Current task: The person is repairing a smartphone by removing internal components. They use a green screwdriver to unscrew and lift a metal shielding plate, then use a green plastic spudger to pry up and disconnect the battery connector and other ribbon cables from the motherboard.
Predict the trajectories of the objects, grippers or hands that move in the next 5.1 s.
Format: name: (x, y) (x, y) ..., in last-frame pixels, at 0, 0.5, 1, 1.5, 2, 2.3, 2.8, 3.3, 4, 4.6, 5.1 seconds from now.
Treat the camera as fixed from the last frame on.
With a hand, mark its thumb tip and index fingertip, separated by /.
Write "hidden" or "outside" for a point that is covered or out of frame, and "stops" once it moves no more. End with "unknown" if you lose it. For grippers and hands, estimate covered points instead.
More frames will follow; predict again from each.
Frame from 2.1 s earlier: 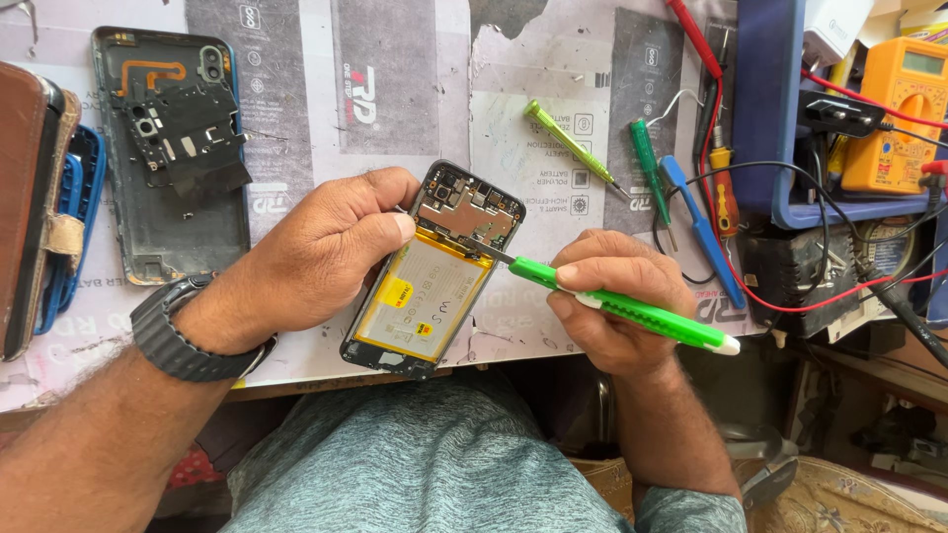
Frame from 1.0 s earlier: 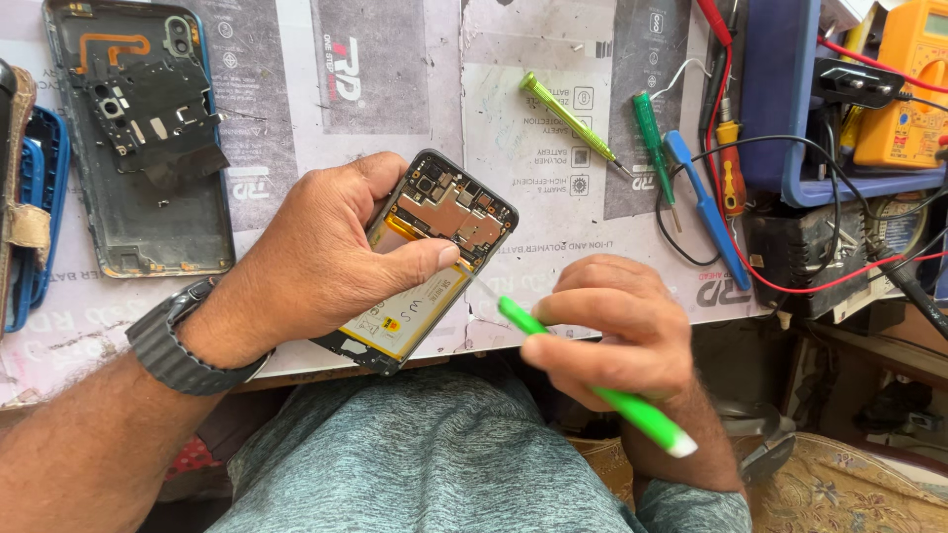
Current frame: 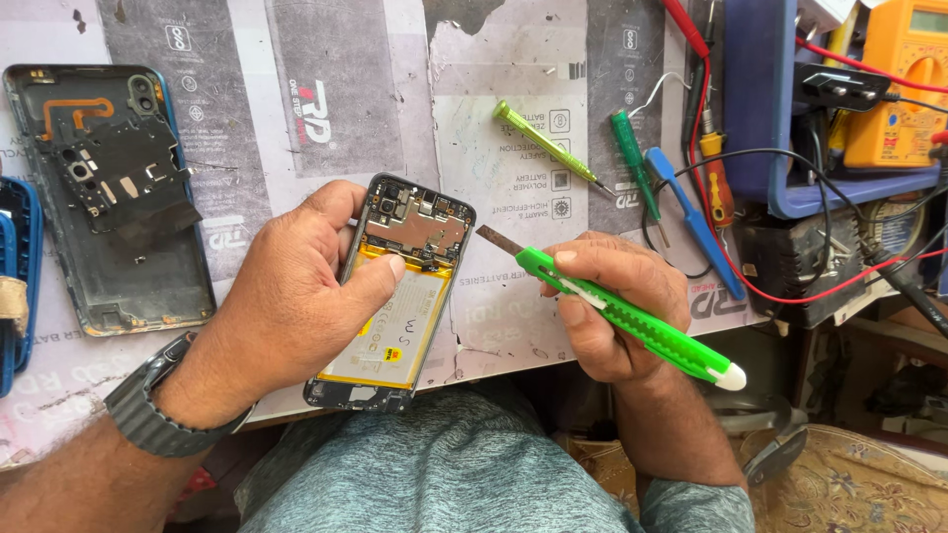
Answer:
green utility knife: (616, 309) (619, 306) (559, 324) (544, 333) (544, 329) (537, 352) (538, 318) (501, 361) (508, 356) (495, 376) (505, 374)
left hand: (392, 265)/(401, 221) (388, 266)/(400, 217) (380, 252)/(404, 239) (369, 266)/(408, 232) (368, 268)/(406, 237) (363, 269)/(405, 244) (365, 273)/(405, 244) (368, 266)/(406, 238) (374, 262)/(411, 236) (376, 264)/(410, 240) (373, 263)/(404, 245)
right hand: (567, 293)/(568, 258) (564, 284)/(563, 252) (500, 304)/(494, 287) (489, 314)/(479, 301) (488, 310)/(472, 294) (482, 321)/(465, 314) (480, 308)/(469, 290) (463, 344)/(444, 327) (455, 320)/(445, 304) (433, 326)/(419, 303) (439, 316)/(425, 302)

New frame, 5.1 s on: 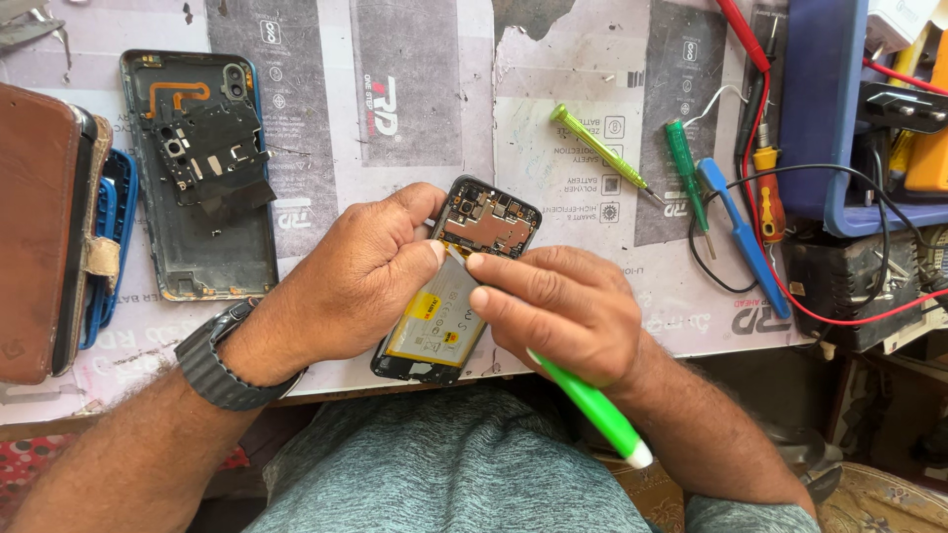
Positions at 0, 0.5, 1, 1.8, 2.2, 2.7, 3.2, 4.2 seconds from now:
green utility knife: (551, 364) (577, 333) (541, 362) (531, 371) (530, 370) (532, 366) (526, 372) (658, 291)
left hand: (431, 247)/(460, 233) (432, 249)/(459, 228) (431, 249)/(463, 229) (435, 244)/(457, 230) (437, 244)/(457, 233) (438, 241)/(449, 234) (435, 229)/(445, 231) (454, 217)/(449, 237)
right hand: (489, 304)/(481, 287) (492, 295)/(491, 273) (485, 303)/(475, 284) (482, 316)/(474, 288) (484, 317)/(476, 288) (486, 311)/(481, 281) (484, 311)/(480, 282) (579, 240)/(640, 200)

